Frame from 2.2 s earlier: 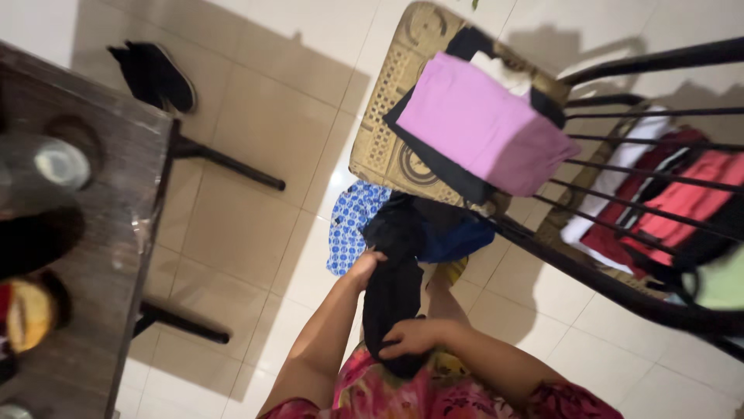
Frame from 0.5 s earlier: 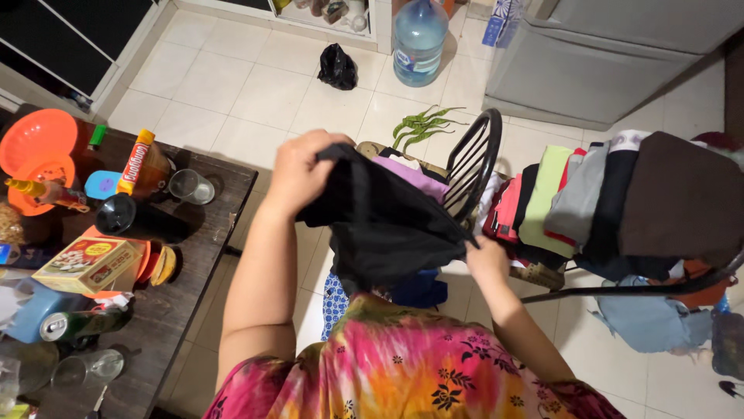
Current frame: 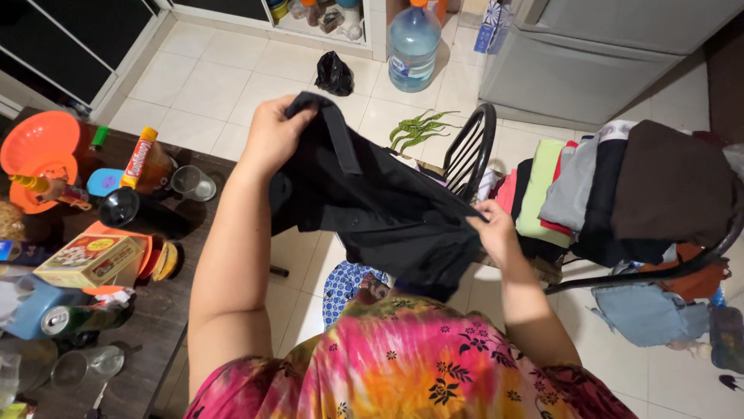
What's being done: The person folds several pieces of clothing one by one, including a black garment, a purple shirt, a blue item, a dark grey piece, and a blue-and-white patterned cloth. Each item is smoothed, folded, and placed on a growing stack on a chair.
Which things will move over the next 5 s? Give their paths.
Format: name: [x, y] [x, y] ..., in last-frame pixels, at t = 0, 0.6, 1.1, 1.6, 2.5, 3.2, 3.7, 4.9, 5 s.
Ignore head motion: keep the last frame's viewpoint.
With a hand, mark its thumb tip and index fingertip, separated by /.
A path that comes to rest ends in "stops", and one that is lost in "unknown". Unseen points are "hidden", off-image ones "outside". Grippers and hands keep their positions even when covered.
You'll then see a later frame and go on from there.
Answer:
black garment: [374, 204] [369, 225] [366, 232] [378, 226] [435, 247] [479, 239] [450, 226] [384, 275] [380, 281]
left hand: [315, 110]/[319, 110] [370, 169]/[374, 160] [315, 178]/[316, 165] [275, 187]/[300, 172] [367, 261]/[382, 229] [399, 243]/[398, 244] [372, 230]/[387, 253] [388, 245]/[409, 228] [403, 265]/[416, 243]
right hand: [467, 219]/[468, 214] [391, 213]/[387, 199] [432, 243]/[438, 235] [486, 197]/[488, 196] [489, 199]/[477, 204] [548, 179]/[537, 180] [533, 158]/[531, 153] [421, 255]/[398, 235] [417, 246]/[400, 226]

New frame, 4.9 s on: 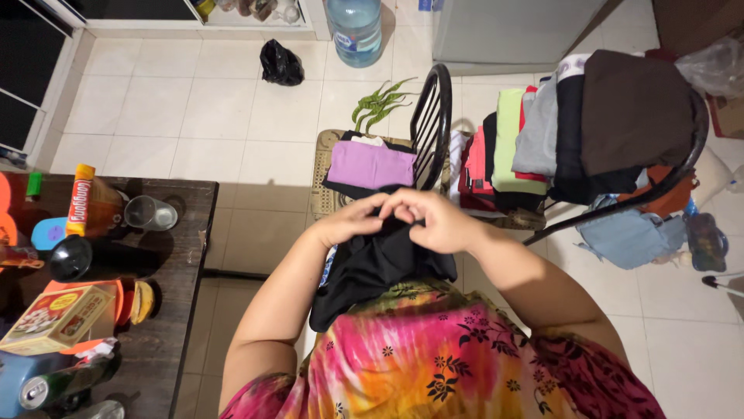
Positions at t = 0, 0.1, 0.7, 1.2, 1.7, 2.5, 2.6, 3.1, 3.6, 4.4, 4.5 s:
black garment: [378, 262] [374, 269] [370, 246] [366, 262] [355, 264] [388, 241] [403, 234] [431, 217] [407, 195] [419, 204] [421, 203]
left hand: [376, 230]/[395, 208] [396, 248]/[405, 222] [335, 232]/[340, 229] [297, 255]/[309, 258] [295, 252]/[300, 244] [362, 251]/[358, 230] [386, 261]/[374, 232] [378, 233]/[378, 213] [295, 192]/[299, 174] [313, 200]/[324, 193] [323, 218]/[334, 211]
right hand: [411, 235]/[384, 219] [406, 226]/[384, 209] [399, 254]/[395, 242] [398, 255]/[387, 221] [374, 249]/[373, 239] [395, 216]/[401, 204] [398, 208]/[407, 198] [468, 187]/[476, 178] [503, 190]/[507, 156] [533, 157]/[523, 150] [520, 139]/[509, 132]

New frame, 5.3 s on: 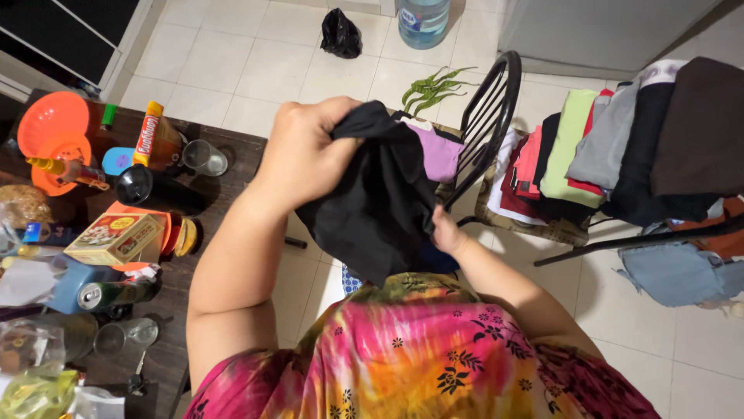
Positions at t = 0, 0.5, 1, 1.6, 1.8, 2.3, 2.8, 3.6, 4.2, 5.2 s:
black garment: [372, 198] [362, 172] [404, 237] [451, 211] [445, 183] [429, 196] [408, 227] [407, 188] [408, 217] [410, 158]
left hand: [357, 131]/[365, 120] [335, 105]/[347, 90] [380, 181]/[397, 182] [388, 199]/[400, 196] [378, 188]/[399, 179] [402, 179]/[404, 173] [372, 190]/[394, 195] [394, 202]/[389, 171] [401, 187]/[399, 165] [377, 220]/[385, 210]
right hand: [437, 206]/[413, 192] [404, 213]/[399, 206] [453, 219]/[425, 228] [493, 212]/[482, 182] [491, 193]/[482, 157] [458, 199]/[447, 171] [430, 235]/[429, 208] [421, 206]/[423, 161] [427, 203]/[415, 175] [415, 215]/[413, 209]

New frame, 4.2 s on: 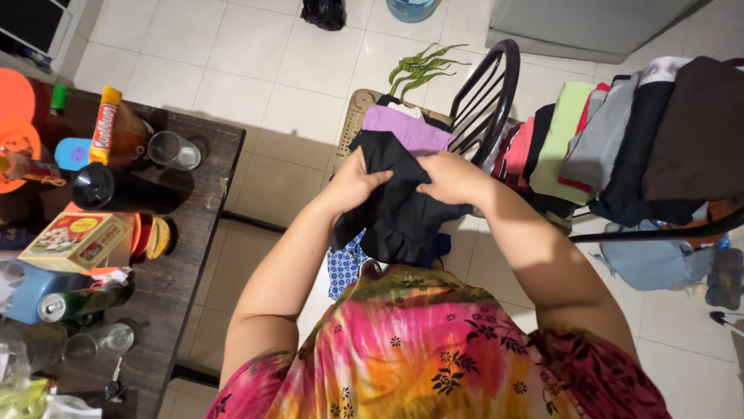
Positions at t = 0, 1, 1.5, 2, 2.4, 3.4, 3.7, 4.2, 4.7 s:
black garment: [398, 204] [398, 127] [398, 150] [395, 132] [390, 126] [389, 132] [383, 128] [381, 126] [391, 126]
left hand: [392, 172]/[390, 148] [362, 199]/[371, 189] [363, 240]/[371, 226] [356, 211]/[356, 188] [369, 180]/[353, 170] [349, 177]/[353, 180] [338, 181]/[339, 182] [372, 171]/[369, 179] [376, 156]/[369, 163]
right hand: [418, 190]/[407, 160] [402, 196]/[399, 190] [403, 226]/[401, 221] [408, 194]/[402, 193] [408, 153]/[403, 151] [391, 189]/[382, 175] [396, 181]/[389, 175] [396, 140]/[399, 126] [395, 180]/[400, 156]

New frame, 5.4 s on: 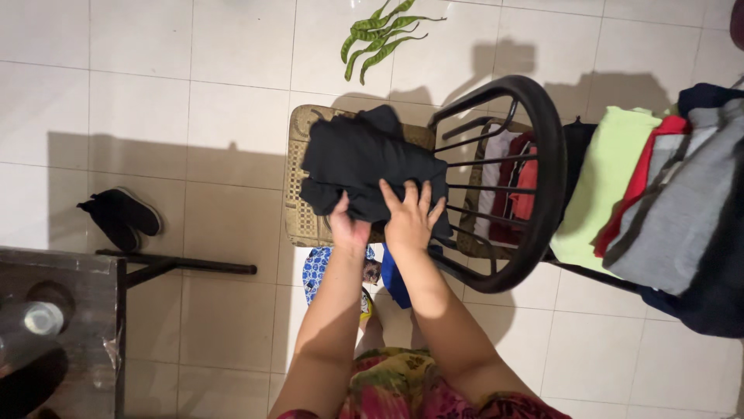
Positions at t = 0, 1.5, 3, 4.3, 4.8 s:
black garment: [372, 165] outside stops
blue shorts: [395, 279] [400, 290] [330, 316] outside outside
left hand: [345, 193]/[351, 179] [347, 300]/[347, 296] [320, 356]/[320, 318] outside/[347, 406] outside/[352, 389]
right hand: [400, 221]/[384, 186] [405, 285]/[400, 275] [383, 316]/[385, 301] outside outside

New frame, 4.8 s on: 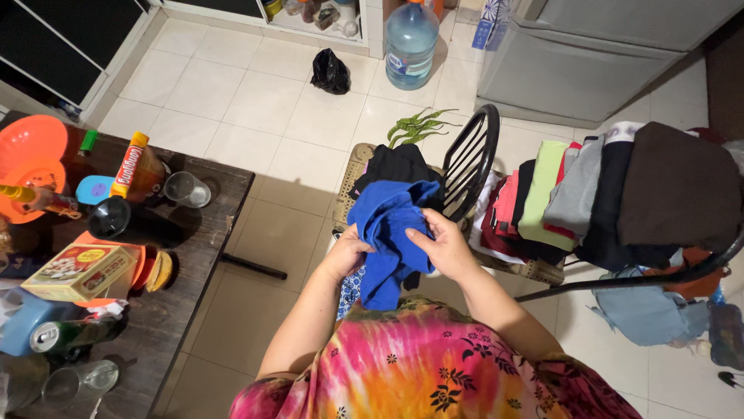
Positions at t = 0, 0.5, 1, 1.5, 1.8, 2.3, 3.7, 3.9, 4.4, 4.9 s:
blue shorts: [392, 233] [405, 242] [409, 241] [369, 195] [364, 195] [408, 172] [387, 223] [408, 229] [421, 198] [386, 255]
left hand: [373, 251]/[381, 227] [403, 237]/[386, 194] [403, 217]/[401, 209] [348, 152]/[345, 147] [308, 134]/[307, 127] [303, 128]/[300, 126] [365, 198]/[361, 147] [377, 237]/[379, 187] [362, 197]/[348, 187] [342, 203]/[374, 205]
right hand: [409, 235]/[407, 222] [420, 232]/[416, 222] [415, 228]/[417, 226] [421, 242]/[431, 223] [422, 218]/[428, 209] [495, 157]/[506, 155] [401, 208]/[403, 192] [414, 211]/[412, 194] [447, 183]/[456, 172] [411, 302]/[397, 296]

